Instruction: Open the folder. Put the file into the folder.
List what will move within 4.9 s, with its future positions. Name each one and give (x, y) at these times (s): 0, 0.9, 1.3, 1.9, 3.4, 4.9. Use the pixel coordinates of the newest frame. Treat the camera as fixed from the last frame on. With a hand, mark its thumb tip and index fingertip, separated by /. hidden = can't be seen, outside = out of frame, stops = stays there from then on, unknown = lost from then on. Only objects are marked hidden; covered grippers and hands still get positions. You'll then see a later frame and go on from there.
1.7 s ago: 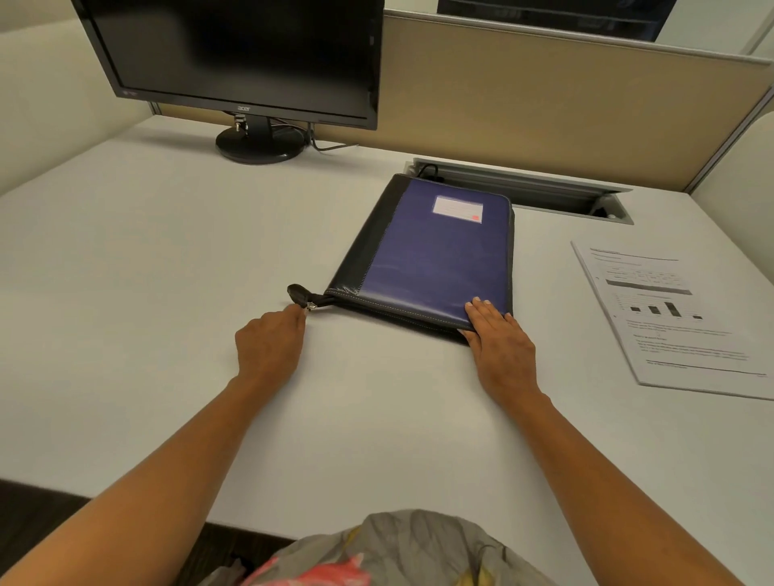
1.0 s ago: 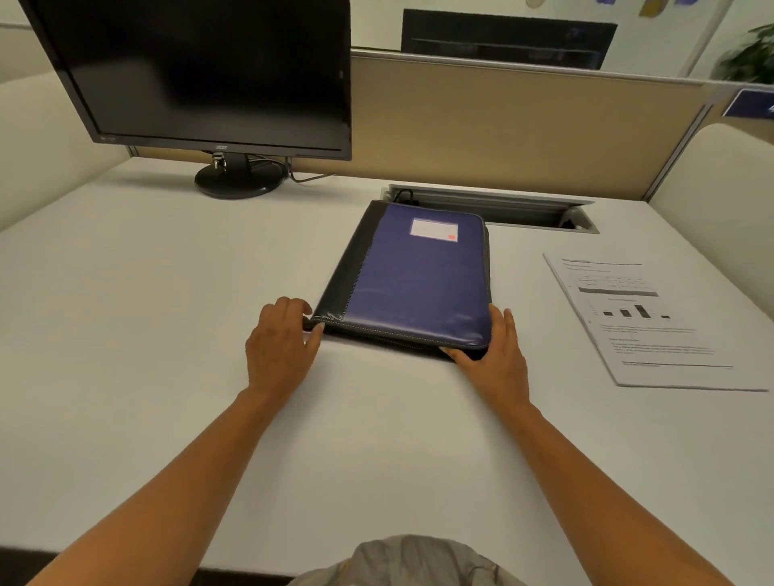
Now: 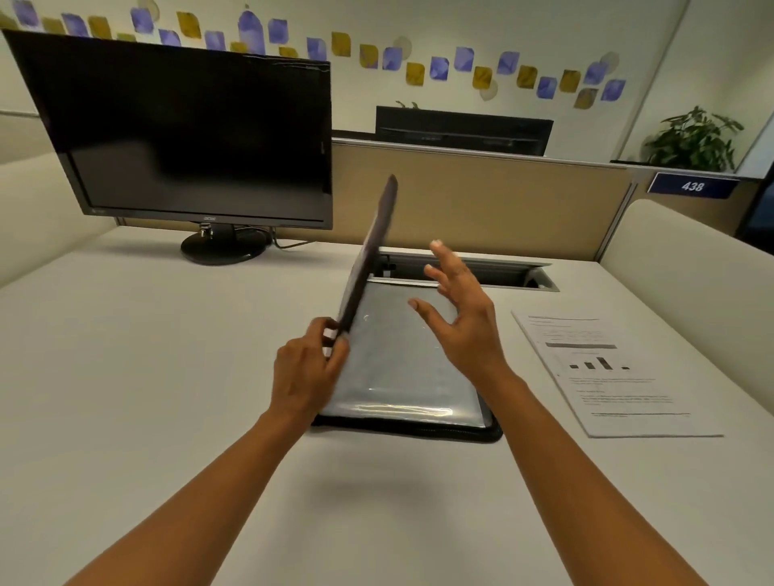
blue and black zip folder: (399, 350) (326, 344) (332, 352) (350, 385) stops
printed paper sheets: (605, 370) (605, 370) (605, 370) (605, 370) (603, 370) (437, 252)
left hand: (340, 325)/(335, 321) (221, 372)/(181, 347) (275, 372)/(254, 364) (289, 384)/(276, 398) (577, 362)/(561, 364) (389, 275)/(397, 267)
right hand: (411, 300)/(432, 243) (418, 391)/(422, 371) (444, 392)/(437, 382) (483, 413)/(483, 405) (655, 383)/(684, 389) (490, 287)/(486, 281)

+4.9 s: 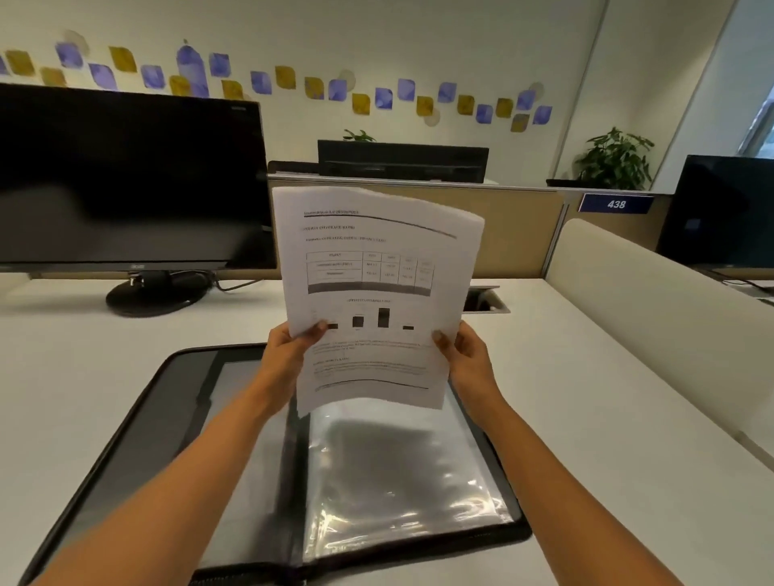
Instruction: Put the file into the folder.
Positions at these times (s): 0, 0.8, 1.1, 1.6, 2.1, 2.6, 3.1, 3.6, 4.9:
blue and black zip folder: (294, 441) (294, 441) (294, 441) (294, 441) (294, 441) (294, 441) (284, 488) (284, 480) (280, 477)
printed paper sheets: (373, 298) (388, 314) (409, 300) (415, 293) (421, 285) (430, 277) (413, 252) (379, 254) (379, 309)
left hand: (326, 324)/(334, 315) (340, 420)/(339, 384) (339, 427)/(339, 388) (334, 460)/(323, 446) (365, 395)/(351, 358) (366, 397)/(364, 371) (377, 375)/(370, 374) (375, 376)/(377, 374) (320, 380)/(326, 364)
right hand: (432, 327)/(429, 321) (431, 334)/(432, 329) (446, 322)/(447, 317) (446, 321)/(448, 315) (445, 315)/(448, 308) (448, 307)/(453, 301) (430, 286)/(435, 280) (405, 287)/(407, 280) (409, 327)/(410, 322)

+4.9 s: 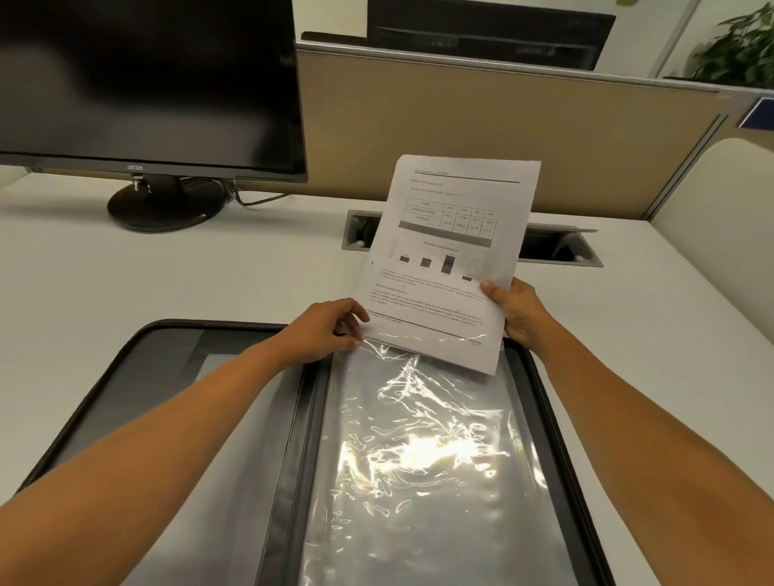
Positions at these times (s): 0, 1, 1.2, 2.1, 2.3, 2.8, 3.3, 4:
printed paper sheets: (444, 259) (431, 268) (429, 269) (423, 323) (421, 328) (422, 359) (419, 380) (419, 430)
left hand: (357, 343)/(367, 323) (344, 334)/(353, 324) (336, 307)/(338, 299) (349, 315)/(349, 304) (353, 312)/(352, 305) (350, 293)/(355, 298) (348, 296)/(344, 287) (345, 313)/(345, 300)
right hand: (478, 282)/(478, 275) (465, 290)/(463, 285) (466, 289)/(465, 284) (460, 294)/(453, 290) (460, 287)/(452, 285) (460, 297)/(448, 297) (461, 303)/(456, 283) (443, 303)/(442, 302)

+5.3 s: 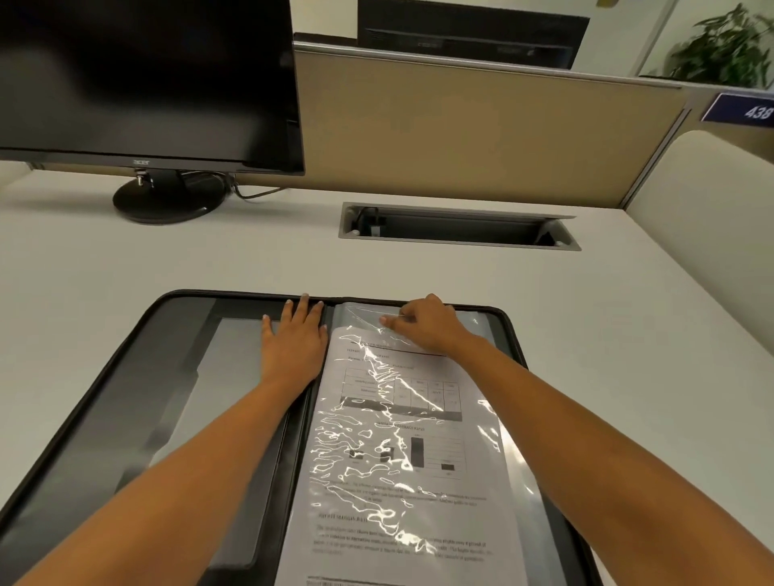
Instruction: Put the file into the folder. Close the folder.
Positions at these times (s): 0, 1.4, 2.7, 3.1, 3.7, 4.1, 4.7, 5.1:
blue and black zip folder: (302, 423) (302, 423) (315, 459) outside (464, 395) (448, 400) (425, 366) (431, 380)
printed paper sheets: (405, 453) (419, 392) (419, 392) (419, 392) (419, 392) hidden hidden hidden
left hand: (322, 323)/(316, 297) (250, 346)/(228, 326) (115, 263)/(82, 266) (307, 159)/(314, 205) (344, 453)/(345, 430) (323, 522)/(333, 485) (293, 465)/(292, 472) (298, 470)/(295, 475)
right hand: (381, 315)/(410, 333) (451, 357)/(464, 329) (483, 391)/(494, 363) (404, 343)/(400, 301) (561, 386)/(578, 360) (517, 469)/(539, 412) (480, 440)/(505, 391) (372, 469)/(378, 469)

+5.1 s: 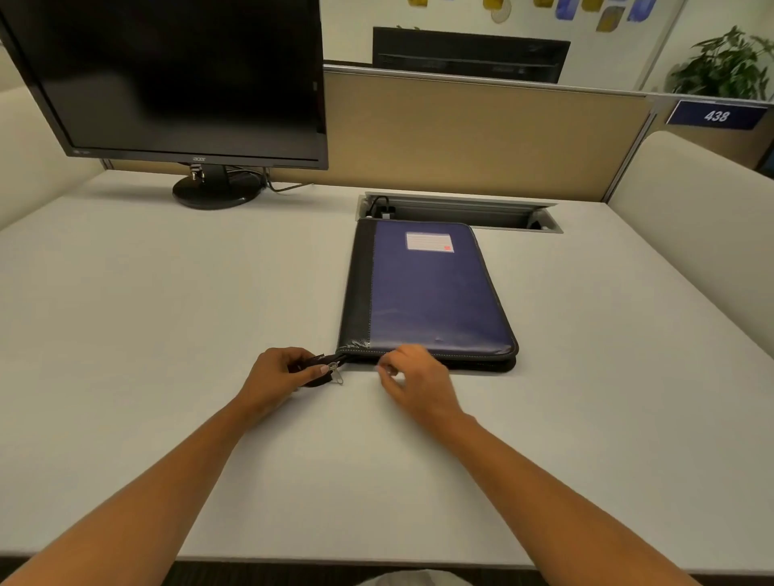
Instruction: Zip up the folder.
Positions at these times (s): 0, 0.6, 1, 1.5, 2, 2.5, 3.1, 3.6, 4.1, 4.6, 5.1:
blue and black zip folder: (423, 288) (423, 289) (422, 289) (417, 288) (413, 290) (410, 288) (390, 293) (383, 291) (370, 295) stops
left hand: (326, 369)/(324, 371) (325, 373)/(318, 378) (319, 366)/(312, 373) (309, 358)/(302, 369) (302, 354)/(293, 364) (300, 351)/(296, 332) (435, 364)/(442, 333) (385, 388)/(406, 358) (365, 377)/(379, 356) (386, 393)/(379, 356) (387, 358)/(371, 351)
right hand: (381, 366)/(385, 368) (340, 365)/(344, 370) (364, 358)/(368, 378) (425, 362)/(429, 384) (493, 372)/(501, 393) (491, 368)/(500, 386) (449, 383)/(456, 398) (439, 378)/(449, 394) (426, 367)/(441, 384) (417, 376)/(428, 389) (387, 382)/(395, 395)

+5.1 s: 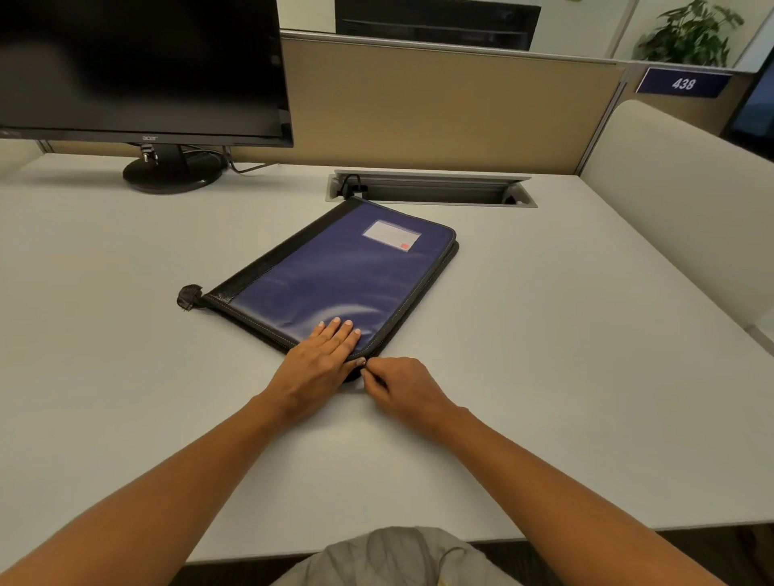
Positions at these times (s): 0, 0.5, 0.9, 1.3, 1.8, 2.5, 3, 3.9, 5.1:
blue and black zip folder: (337, 279) (333, 275) (329, 274) (326, 276) (319, 281) (321, 292) (313, 294) (300, 291) (233, 262)
left hand: (363, 343)/(346, 336) (336, 340)/(319, 329) (325, 344)/(313, 323) (309, 345)/(301, 322) (259, 348)/(261, 321) (345, 337)/(345, 298) (349, 336)/(348, 302) (369, 340)/(367, 306) (292, 272)/(290, 263)
right hand: (365, 367)/(374, 379) (363, 343)/(379, 358) (332, 353)/(344, 368) (374, 318)/(389, 333) (420, 293)/(433, 311) (391, 337)/(396, 354) (429, 336)/(438, 355) (441, 333)/(435, 329) (336, 269)/(335, 263)

